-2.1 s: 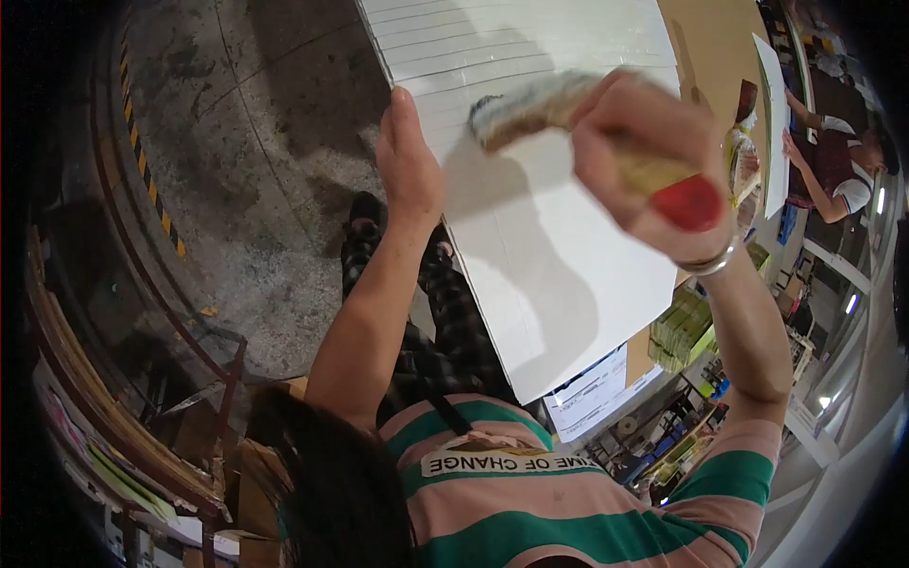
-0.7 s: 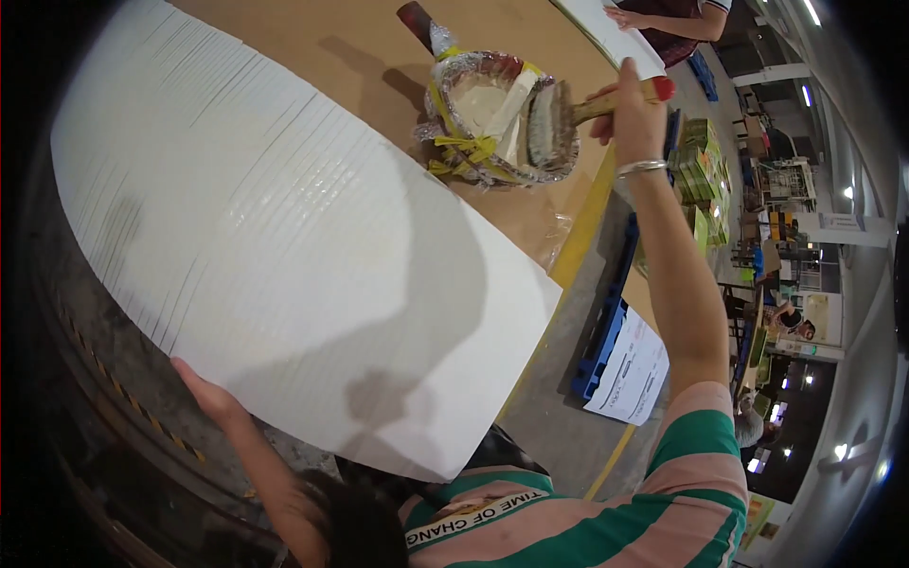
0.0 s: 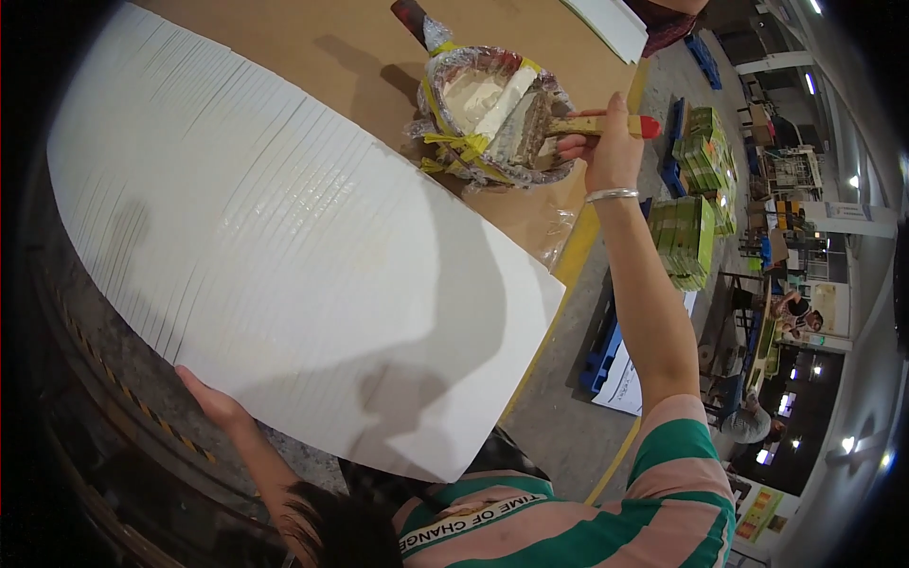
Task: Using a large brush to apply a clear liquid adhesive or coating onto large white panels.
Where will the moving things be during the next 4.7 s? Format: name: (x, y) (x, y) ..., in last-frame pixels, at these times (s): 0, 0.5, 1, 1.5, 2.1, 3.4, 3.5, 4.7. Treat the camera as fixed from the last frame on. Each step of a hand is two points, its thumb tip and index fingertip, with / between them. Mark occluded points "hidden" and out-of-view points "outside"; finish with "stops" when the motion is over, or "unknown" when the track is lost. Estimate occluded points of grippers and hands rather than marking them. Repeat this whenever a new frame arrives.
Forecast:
wide wooden brush with red-tipped handle: (571, 125) (577, 105) (569, 114) (507, 219) (481, 418) (243, 255) (240, 253) (275, 223)
left hand: (173, 387)/(176, 356) (172, 387)/(175, 362) (181, 364)/(189, 353) (185, 360)/(201, 331) (218, 373)/(238, 345) (231, 373)/(254, 344) (232, 371)/(256, 342) (234, 380)/(255, 353)
right hand: (623, 94)/(582, 113) (640, 78)/(601, 91) (636, 107)/(603, 110) (645, 169)/(553, 182) (472, 418)/(475, 411) (262, 264)/(284, 270) (253, 256)/(274, 262) (251, 193)/(282, 192)

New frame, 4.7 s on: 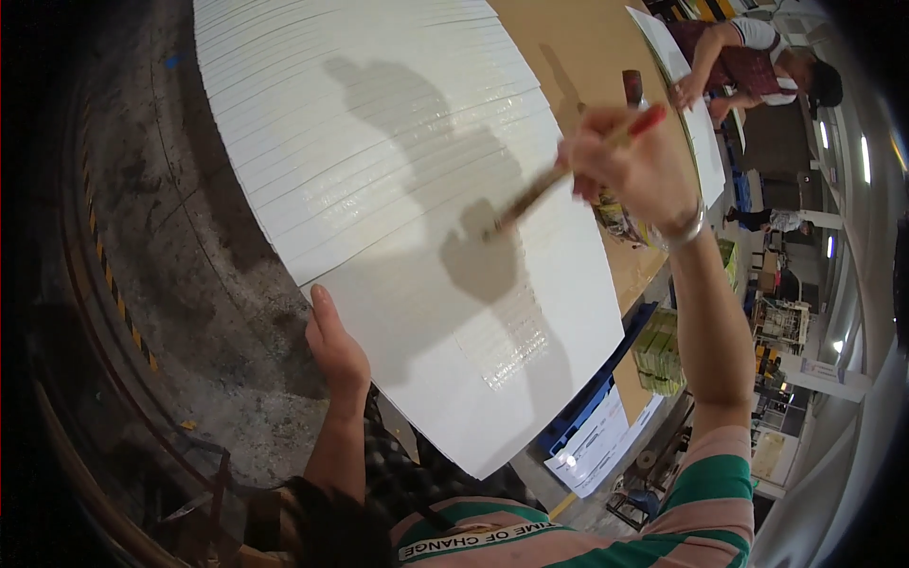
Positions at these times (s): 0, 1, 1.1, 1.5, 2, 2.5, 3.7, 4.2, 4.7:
wide wooden brush with red-tipped handle: (557, 172) (578, 160) (600, 211) (611, 214) (613, 193) (610, 209) (625, 307) (622, 314) (577, 271)
left hand: (313, 288)/(337, 274) (301, 298)/(318, 283) (296, 301)/(313, 285) (299, 293)/(313, 283) (300, 288)/(312, 275) (291, 281)/(299, 268) (243, 276)/(271, 261) (284, 274)/(280, 264) (298, 275)/(306, 254)
right hand: (566, 137)/(575, 155) (609, 146)/(600, 160) (616, 185)/(609, 198) (621, 190)/(618, 203) (642, 180)/(637, 195) (633, 200)/(625, 213) (640, 310)/(645, 320) (634, 316)/(645, 316) (595, 263)/(604, 272)

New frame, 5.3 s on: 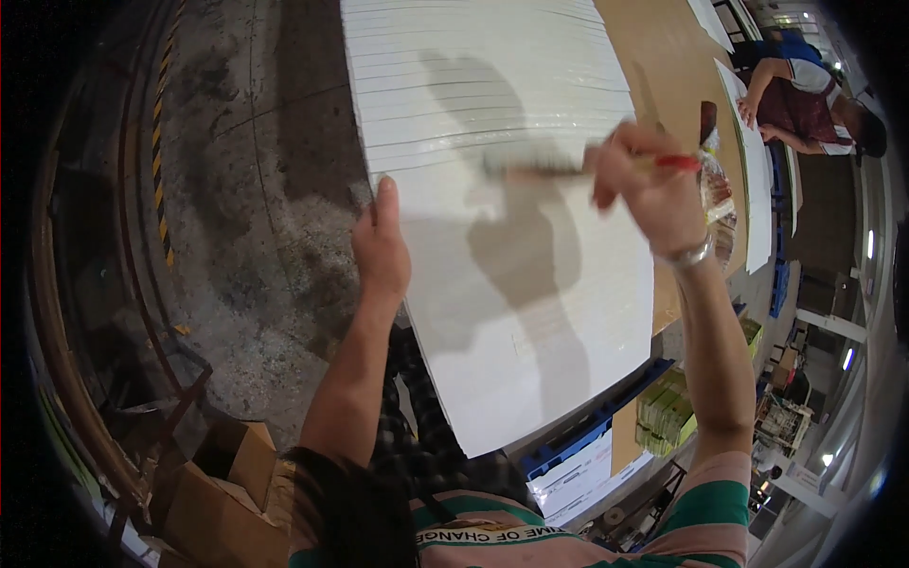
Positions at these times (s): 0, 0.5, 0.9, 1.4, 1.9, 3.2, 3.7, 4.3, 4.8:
wide wooden brush with red-tipped handle: (575, 170) (526, 169) (530, 211) (528, 293) (537, 316) (559, 399) (553, 361) (584, 415) (599, 389)
left hand: (383, 179)/(406, 190) (384, 180)/(412, 194) (392, 172)/(425, 195) (411, 272)/(439, 257) (408, 276)/(432, 259) (409, 341)/(452, 310) (421, 335)/(464, 308) (415, 339)/(456, 307) (404, 344)/(434, 316)
right hand: (604, 146)/(616, 178) (530, 117)/(547, 142) (536, 188)/(588, 230) (530, 291)/(568, 304) (547, 315)/(582, 328) (562, 408)/(571, 398) (568, 373)/(578, 375) (590, 422)/(600, 428) (605, 390)/(610, 392)

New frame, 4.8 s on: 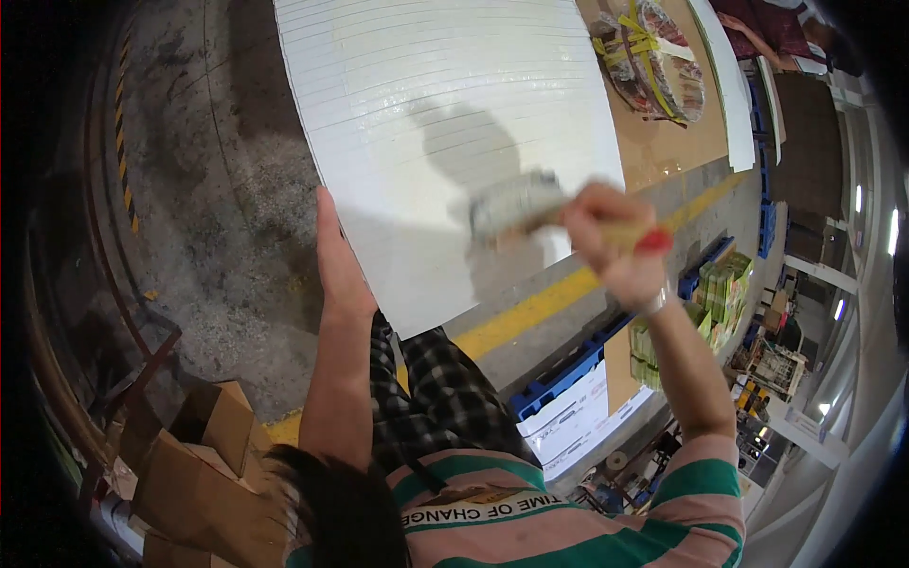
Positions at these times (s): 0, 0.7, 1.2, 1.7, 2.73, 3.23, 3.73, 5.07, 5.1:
wide wooden brush with red-tipped handle: (564, 217) (566, 140) outside outside (590, 15) (608, 129) (637, 158) (557, 47) (554, 50)
left hand: (321, 192)/(363, 174) (319, 212)/(362, 183) (329, 202)/(369, 177) (320, 216)/(352, 202) (306, 222)/(328, 203) (295, 218)/(318, 201) (298, 203)/(314, 195) (341, 227)/(380, 207) (351, 224)/(389, 208)
right hand: (571, 215)/(581, 225) (565, 120)/(585, 138) outside/(572, 6) outside (614, 17)/(607, 27) (617, 115)/(616, 132) (648, 148)/(642, 162) (553, 57)/(565, 91) (559, 36)/(563, 66)

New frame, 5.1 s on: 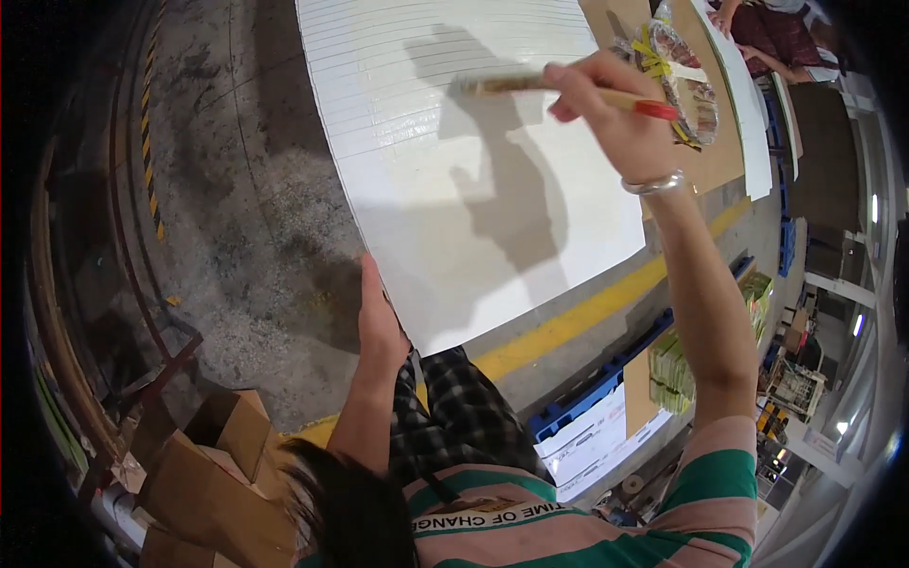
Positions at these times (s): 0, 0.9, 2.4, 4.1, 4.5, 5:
wide wooden brush with red-tipped handle: (551, 82) (473, 168) (702, 89) (749, 139) (626, 289) (605, 274)
left hand: (363, 256)/(401, 238) (374, 278)/(416, 251) (348, 325)/(359, 301) (371, 319)/(371, 289) (352, 295)/(405, 262) (362, 292)/(404, 255)
right hand: (555, 69)/(561, 98) (467, 155)/(502, 176) (734, 64)/(716, 83) (791, 152)/(772, 144) (664, 275)/(640, 265) (625, 274)/(614, 262)

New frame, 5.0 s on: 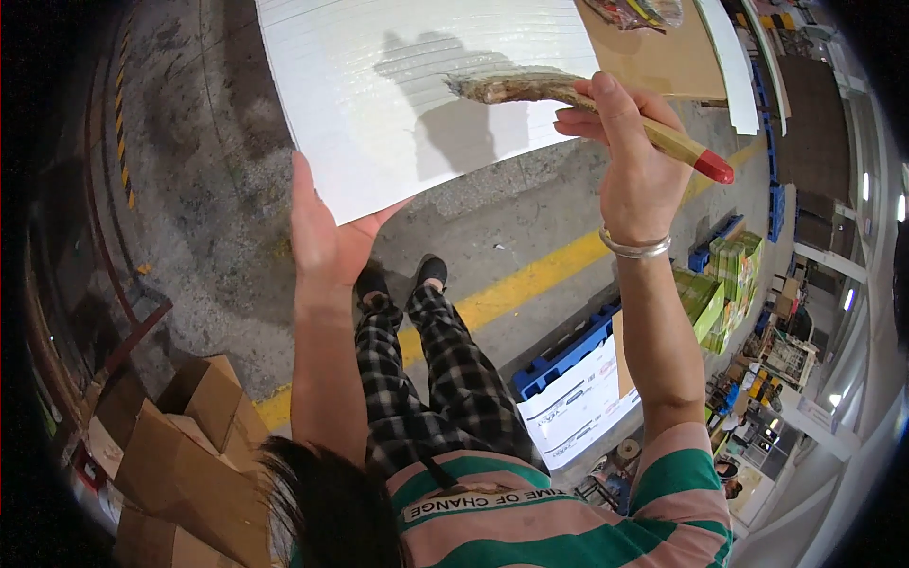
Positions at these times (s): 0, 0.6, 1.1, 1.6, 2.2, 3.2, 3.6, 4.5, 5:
wide wooden brush with red-tipped handle: (575, 95) (555, 88) (530, 191) (589, 106) (448, 75) (448, 114) (469, 183) (482, 132) (475, 170)
left hand: (296, 154)/(352, 126) (303, 149)/(359, 128) (296, 159)/(350, 131) (301, 152)/(356, 135) (294, 149)/(350, 124) (286, 140)/(349, 111) (272, 143)/(351, 115) (269, 148)/(345, 124) unknown
right hand: (599, 84)/(587, 89) (576, 102)/(566, 101) (541, 166)/(545, 172) (623, 117)/(616, 127) (468, 83)/(493, 98) (457, 140)/(476, 146) (492, 188)/(497, 185) (514, 156)/(498, 145) (488, 181)/(478, 167)

